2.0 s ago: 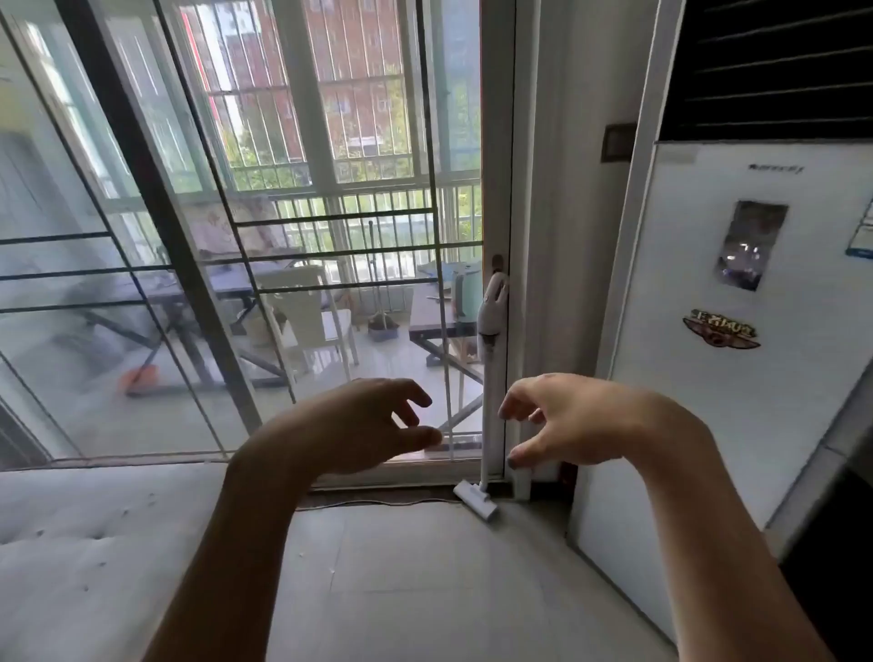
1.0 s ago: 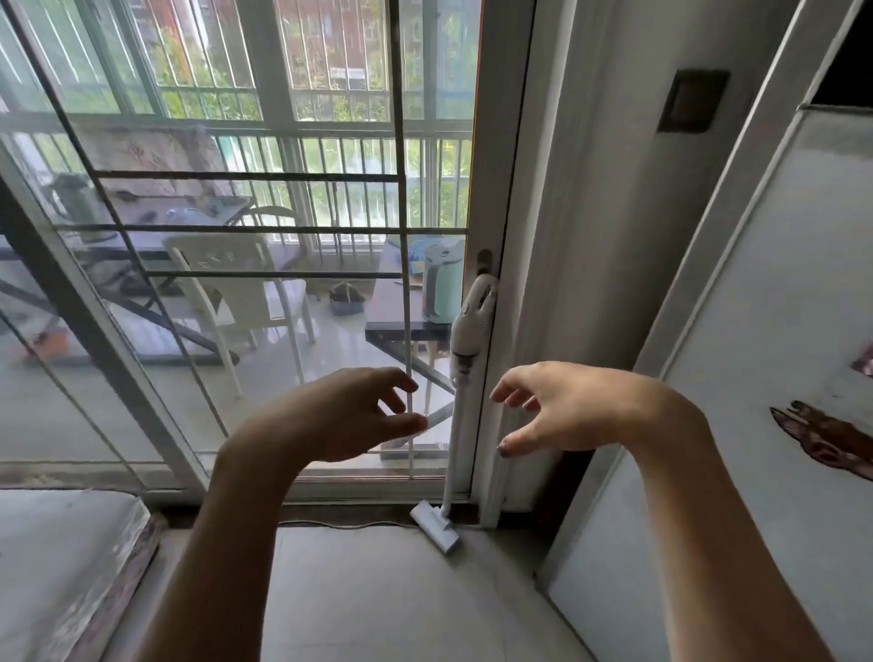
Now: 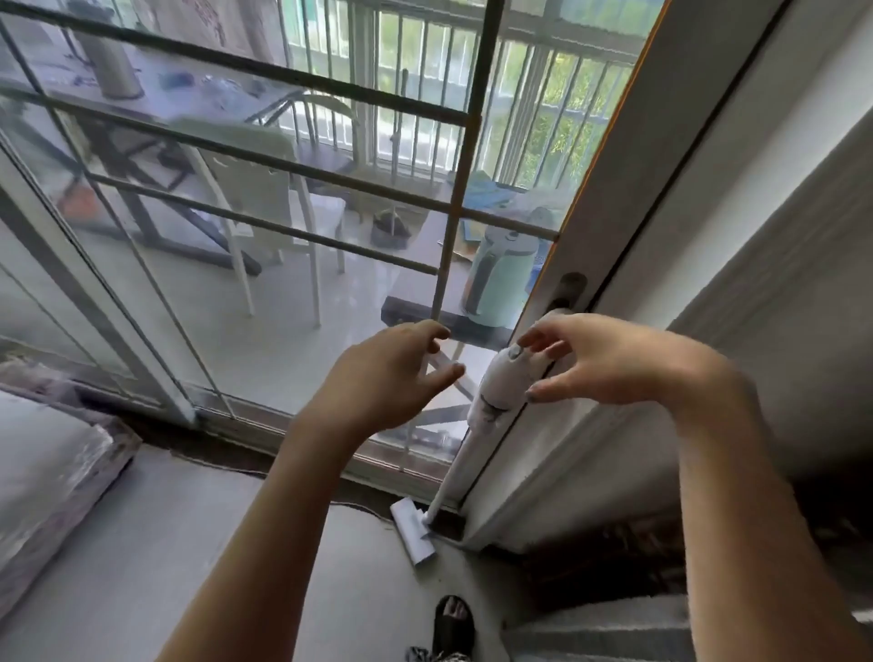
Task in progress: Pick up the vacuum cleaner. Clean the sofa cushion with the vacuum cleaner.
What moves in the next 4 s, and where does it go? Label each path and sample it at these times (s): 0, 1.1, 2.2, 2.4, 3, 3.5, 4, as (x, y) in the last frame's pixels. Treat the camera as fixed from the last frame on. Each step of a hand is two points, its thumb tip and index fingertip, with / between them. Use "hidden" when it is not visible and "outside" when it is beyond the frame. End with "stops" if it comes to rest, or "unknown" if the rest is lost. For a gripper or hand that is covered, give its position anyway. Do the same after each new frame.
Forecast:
white stick vacuum cleaner: (496, 399) (496, 399) (489, 396) (474, 401) (368, 423) (208, 478) outside
left hand: (466, 363)/(452, 325) (456, 364)/(457, 392) (494, 380)/(502, 392) (479, 380)/(488, 399) (354, 391)/(364, 414) (162, 449)/(177, 485) outside
right hand: (521, 395)/(513, 344) (525, 360)/(501, 335) (513, 364)/(519, 352) (503, 371)/(505, 355) (419, 407)/(441, 386) (315, 489)/(339, 475) outside

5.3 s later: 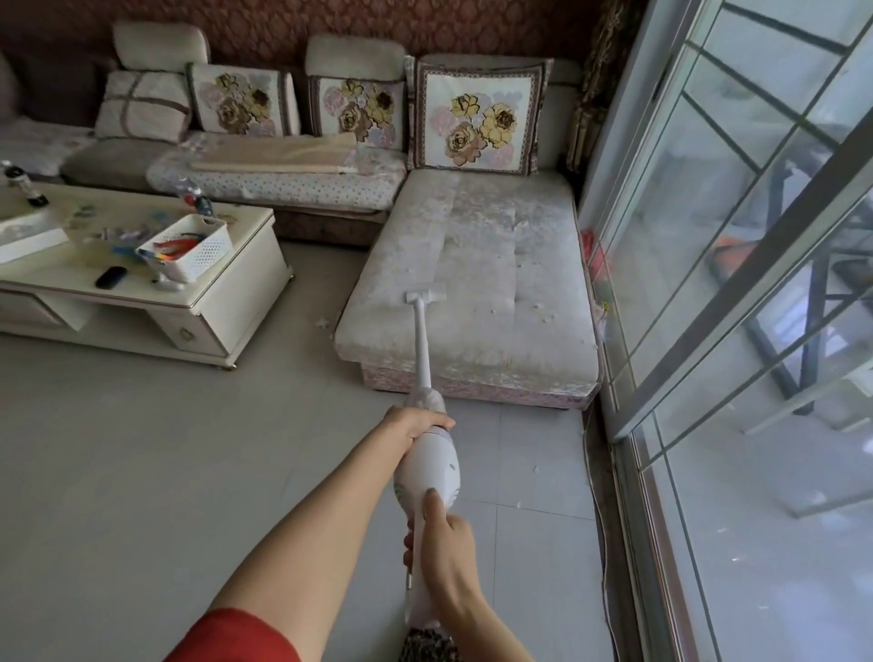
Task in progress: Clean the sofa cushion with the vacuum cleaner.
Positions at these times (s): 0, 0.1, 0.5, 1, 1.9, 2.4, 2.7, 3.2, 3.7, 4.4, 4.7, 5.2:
white stick vacuum cleaner: (427, 445) (429, 438) (435, 423) (436, 380) (412, 339) (407, 336) (403, 328) (378, 293) (365, 263) (397, 217) (409, 202) (417, 173)
left hand: (458, 426)/(426, 431) (458, 426)/(427, 429) (471, 410)/(436, 419) (450, 357)/(447, 386) (431, 327)/(431, 350) (425, 321)/(426, 346) (422, 314)/(424, 340) (402, 281)/(402, 300) (383, 251)/(389, 286) (408, 211)/(413, 241) (417, 196)/(424, 225) (425, 171)/(430, 195)
right hand: (427, 496)/(408, 531) (430, 487)/(408, 521) (433, 466)/(411, 493) (437, 417)/(413, 445) (405, 362)/(380, 385) (399, 358)/(374, 378) (393, 345)/(370, 362) (366, 306)/(345, 321) (351, 269)/(329, 282) (389, 221)/(374, 233) (402, 203)/(389, 215) (412, 170)/(399, 181)

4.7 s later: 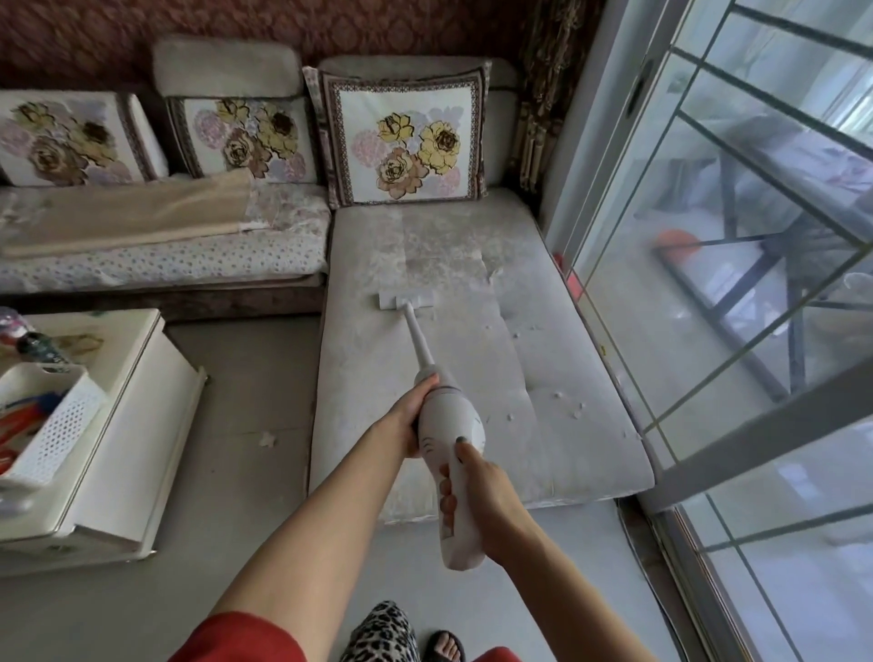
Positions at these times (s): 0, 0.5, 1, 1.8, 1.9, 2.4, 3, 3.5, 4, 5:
white stick vacuum cleaner: (443, 403) (425, 321) (407, 261) (413, 253) (417, 260) (446, 323) (461, 399) (462, 516) outside outside
left hand: (444, 374)/(454, 405) (427, 303)/(437, 332) (411, 246)/(421, 277) (416, 241)/(426, 273) (419, 249)/(430, 278) (444, 306)/(454, 334) (460, 369)/(466, 399) (460, 464)/(469, 493) (490, 586)/(497, 609) outside
right hand: (457, 445)/(438, 477) (432, 341)/(416, 366) (408, 271)/(394, 290) (415, 258)/(401, 276) (421, 266)/(406, 285) (456, 341)/(439, 367) (475, 437)/(457, 470) (475, 590)/(452, 647) outside unknown

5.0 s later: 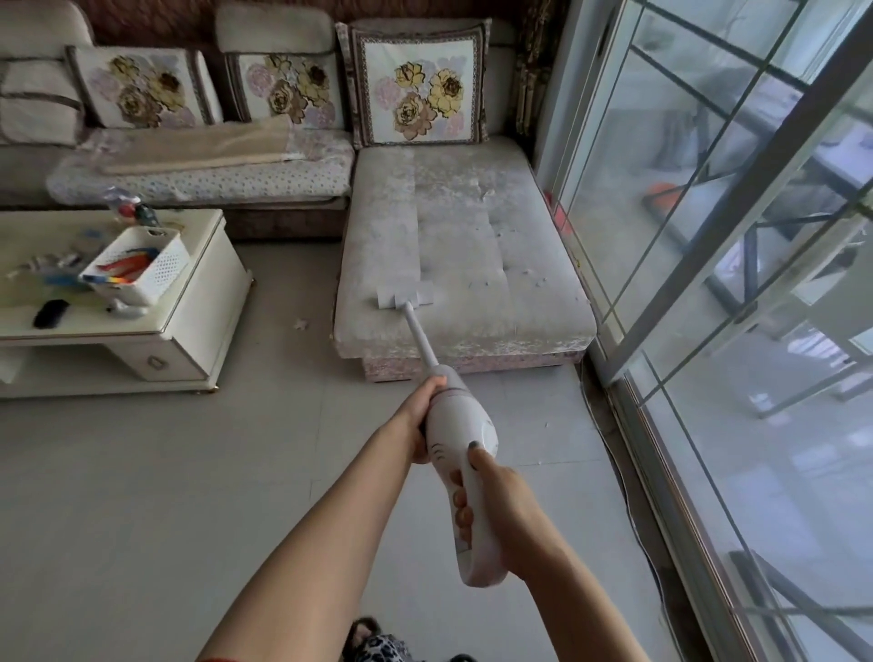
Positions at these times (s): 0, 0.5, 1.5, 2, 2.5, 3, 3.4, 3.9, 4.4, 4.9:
white stick vacuum cleaner: (454, 407) (415, 445) (518, 424) (552, 381) (546, 308) (532, 255) (528, 211) (527, 172) (505, 140) (492, 125)
left hand: (453, 377)/(465, 411) (420, 410)/(434, 445) (522, 398)/(531, 432) (551, 356)/(555, 387) (542, 294)/(549, 324) (530, 246)/(535, 272) (525, 210)/(531, 229) (525, 173)/(529, 191) (503, 141)/(510, 161) (492, 121)/(496, 146)
right hand: (467, 448)/(449, 482) (416, 501)/(390, 542) (531, 471)/(500, 501) (576, 412)/(545, 439) (566, 326)/(543, 352) (544, 263)/(528, 281) (539, 216)/(527, 232) (539, 172)/(527, 186) (514, 137)/(504, 147) (498, 117)/(487, 135)

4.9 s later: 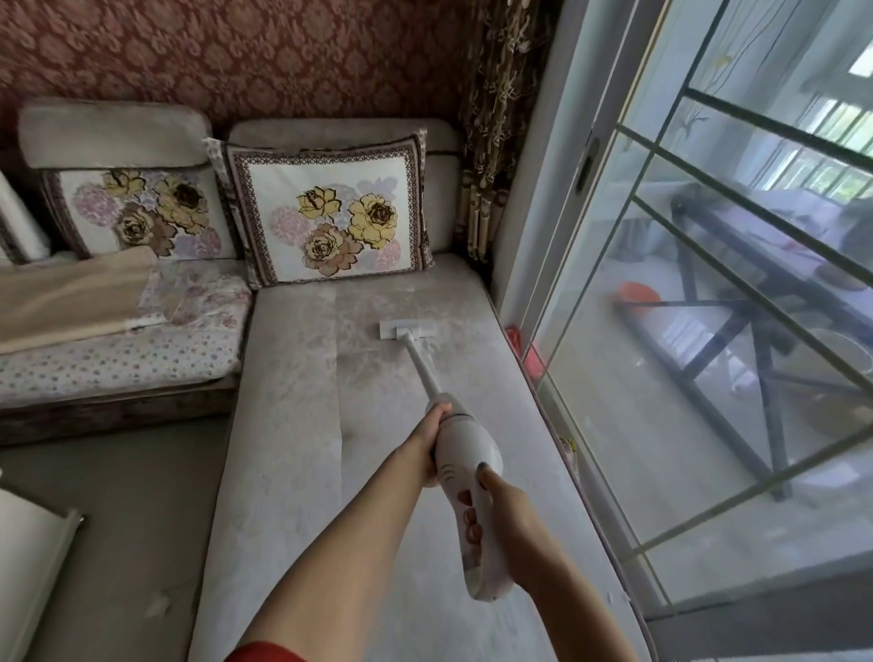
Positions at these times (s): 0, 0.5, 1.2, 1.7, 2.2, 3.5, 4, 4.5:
white stick vacuum cleaner: (461, 433) (451, 413) (491, 476) (535, 564) outside outside outside hidden
left hand: (457, 403)/(467, 435) (446, 385)/(460, 418) (484, 441)/(497, 473) (523, 514)/(534, 546) (565, 619)/(572, 647) outside outside outside
right hand: (480, 467)/(457, 502) (466, 444)/(445, 477) (521, 523)/(497, 567) (581, 644)/outside outside outside unknown

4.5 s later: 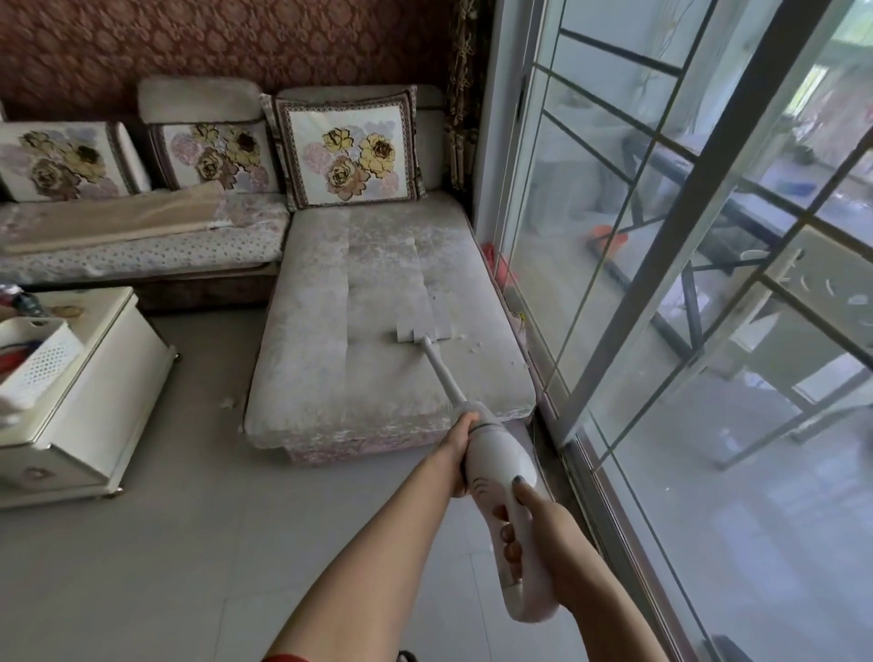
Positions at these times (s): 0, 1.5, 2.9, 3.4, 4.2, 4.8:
white stick vacuum cleaner: (491, 440) (629, 579) (536, 345) (534, 288) (508, 231) (468, 195)
left hand: (483, 410)/(495, 444) (599, 520)/(604, 555) (526, 326)/(538, 353) (524, 279)/(536, 303) (499, 227)/(509, 247) (464, 190)/(471, 213)
right hand: (513, 479)/(490, 515) outside (557, 360)/(540, 391) (555, 297)/(544, 321) (523, 233)/(512, 255) (477, 193)/(468, 209)

